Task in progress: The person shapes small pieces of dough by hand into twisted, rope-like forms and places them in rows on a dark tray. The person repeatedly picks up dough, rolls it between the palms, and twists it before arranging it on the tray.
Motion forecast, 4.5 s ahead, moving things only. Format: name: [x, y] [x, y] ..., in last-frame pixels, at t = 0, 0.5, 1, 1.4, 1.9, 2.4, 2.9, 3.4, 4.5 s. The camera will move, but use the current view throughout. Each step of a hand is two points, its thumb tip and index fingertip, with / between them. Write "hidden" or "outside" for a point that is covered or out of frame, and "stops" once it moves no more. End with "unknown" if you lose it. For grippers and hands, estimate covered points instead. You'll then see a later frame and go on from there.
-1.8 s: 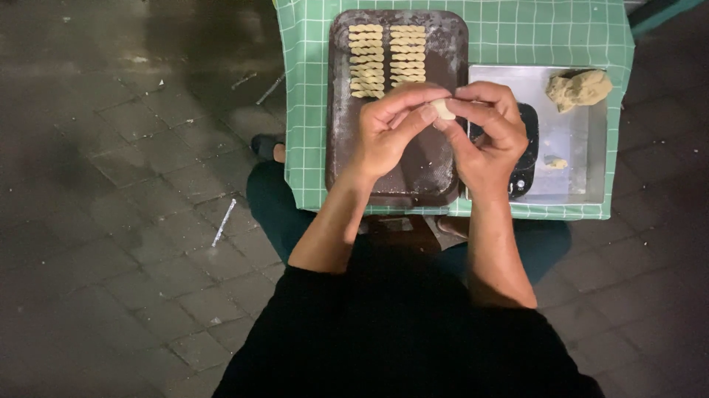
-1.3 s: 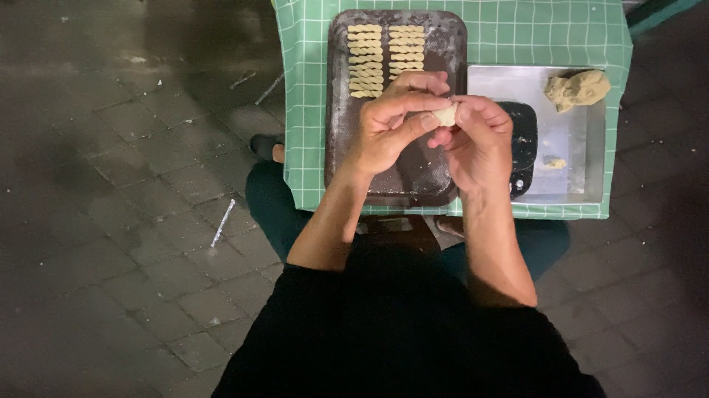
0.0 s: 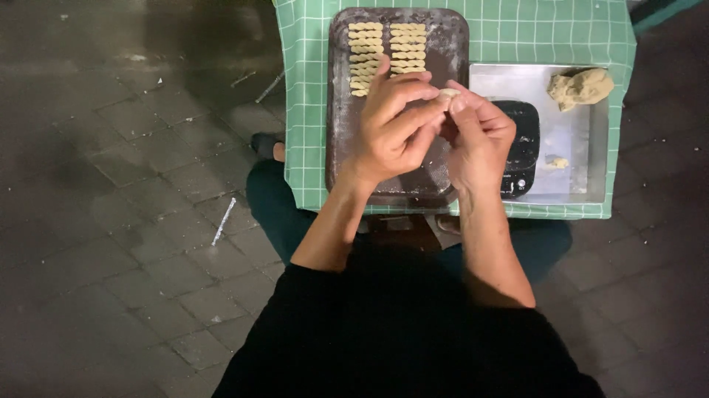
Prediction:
small piece of pale dough: [448, 96] [447, 106] [437, 107] [439, 93] [441, 100] [442, 107] [440, 111] [440, 114] [440, 107]
left hand: [436, 109]/[447, 101] [436, 113]/[436, 98] [433, 113]/[441, 93] [432, 99]/[433, 89] [436, 106]/[435, 85] [441, 117]/[437, 92] [427, 111]/[435, 92] [441, 122]/[449, 91] [427, 106]/[432, 96]
right hand: [455, 101]/[452, 89] [457, 109]/[453, 95] [447, 103]/[428, 115] [441, 100]/[423, 109] [449, 104]/[452, 78] [448, 107]/[447, 94] [441, 118]/[442, 104] [449, 116]/[458, 106] [438, 114]/[450, 97]

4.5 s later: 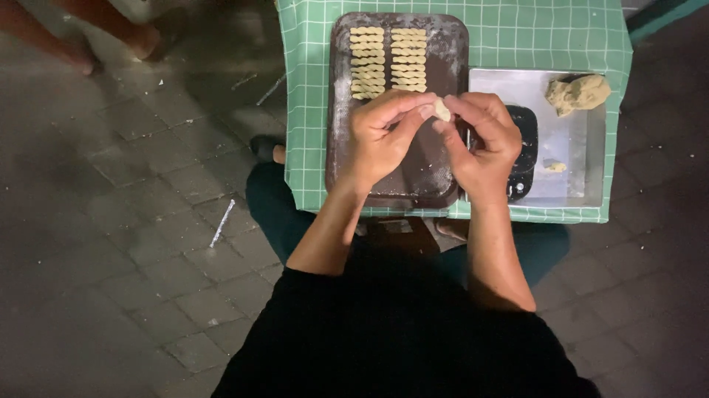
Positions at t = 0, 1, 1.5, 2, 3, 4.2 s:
small piece of pale dough: [441, 109] [441, 110] [440, 109] [433, 110] [419, 102] [444, 110]
left hand: [427, 108]/[433, 98] [429, 108]/[443, 96] [441, 120]/[441, 98] [439, 112]/[447, 94] [421, 108]/[434, 81] [440, 110]/[449, 95]
right hand: [438, 116]/[450, 99] [441, 113]/[450, 97] [443, 111]/[449, 97] [433, 116]/[436, 102] [436, 363]/[381, 312] [442, 113]/[452, 103]

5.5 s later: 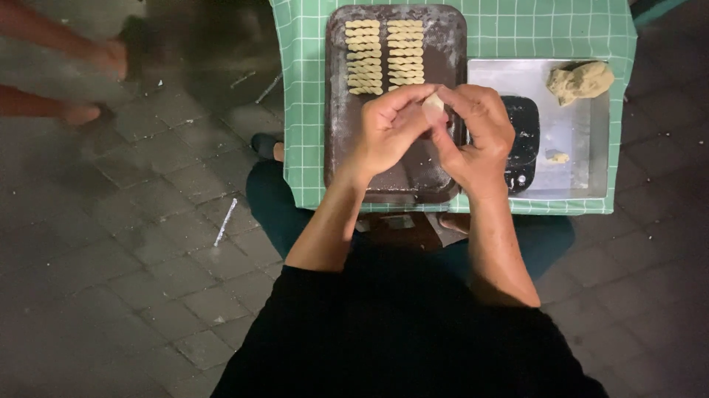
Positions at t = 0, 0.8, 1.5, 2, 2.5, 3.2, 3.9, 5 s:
small piece of pale dough: [433, 103] [434, 106] [434, 110] [428, 108] [439, 112] [435, 118] [436, 123] hidden
left hand: [440, 112]/[440, 89] [436, 109]/[439, 90] [431, 105]/[438, 91] [438, 116]/[439, 86] [433, 109]/[444, 90] [441, 120]/[442, 119] [434, 113]/[438, 129] [409, 162]/[430, 114]
right hand: [432, 113]/[439, 92] [435, 113]/[439, 96] [429, 116]/[437, 101] [435, 114]/[435, 104] [440, 114]/[438, 96] [427, 120]/[437, 94] [428, 121]/[427, 103] [456, 136]/[469, 77]

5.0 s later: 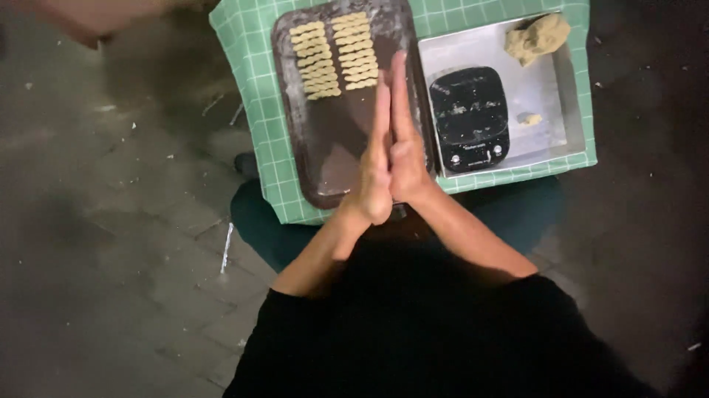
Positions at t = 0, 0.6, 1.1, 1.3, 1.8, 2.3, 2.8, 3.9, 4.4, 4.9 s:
left hand: [362, 161]/[377, 108] [335, 129]/[346, 66] [324, 149]/[352, 72] [349, 164]/[375, 93] [312, 138]/[334, 72] [296, 139]/[346, 87] [287, 144]/[345, 96] [325, 141]/[364, 98] [369, 181]/[380, 135] [312, 145]/[351, 90]
right hand: [400, 128]/[402, 65] [396, 193]/[373, 97] [393, 221]/[373, 117] [404, 183]/[393, 79] [368, 244]/[348, 149] [361, 225]/[337, 134] [341, 225]/[327, 139] [360, 229]/[336, 143] [370, 202]/[359, 113] [363, 221]/[350, 123]

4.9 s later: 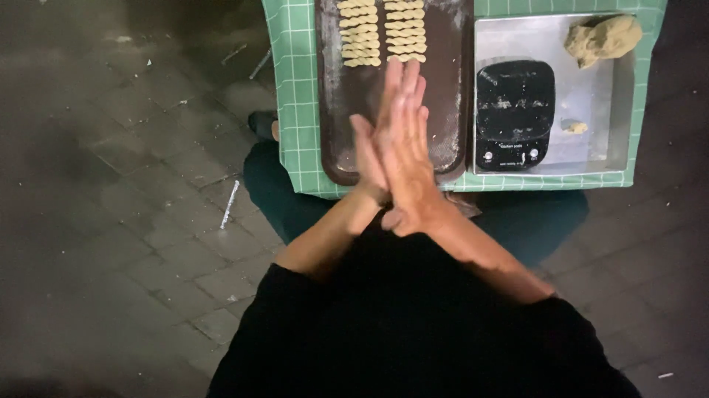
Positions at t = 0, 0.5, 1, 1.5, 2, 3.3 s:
small piece of pale dough: hidden hidden [414, 155] [424, 162] [434, 168] hidden
left hand: [350, 122]/[399, 68] [364, 155]/[407, 70] [378, 130]/[400, 42] [402, 124]/[410, 50] [400, 163]/[433, 86] [388, 175]/[413, 73]
right hand: [400, 215]/[408, 108] [441, 187]/[449, 83] [453, 187]/[454, 83] [468, 185]/[466, 78] [462, 172]/[480, 71] [466, 197]/[463, 89]

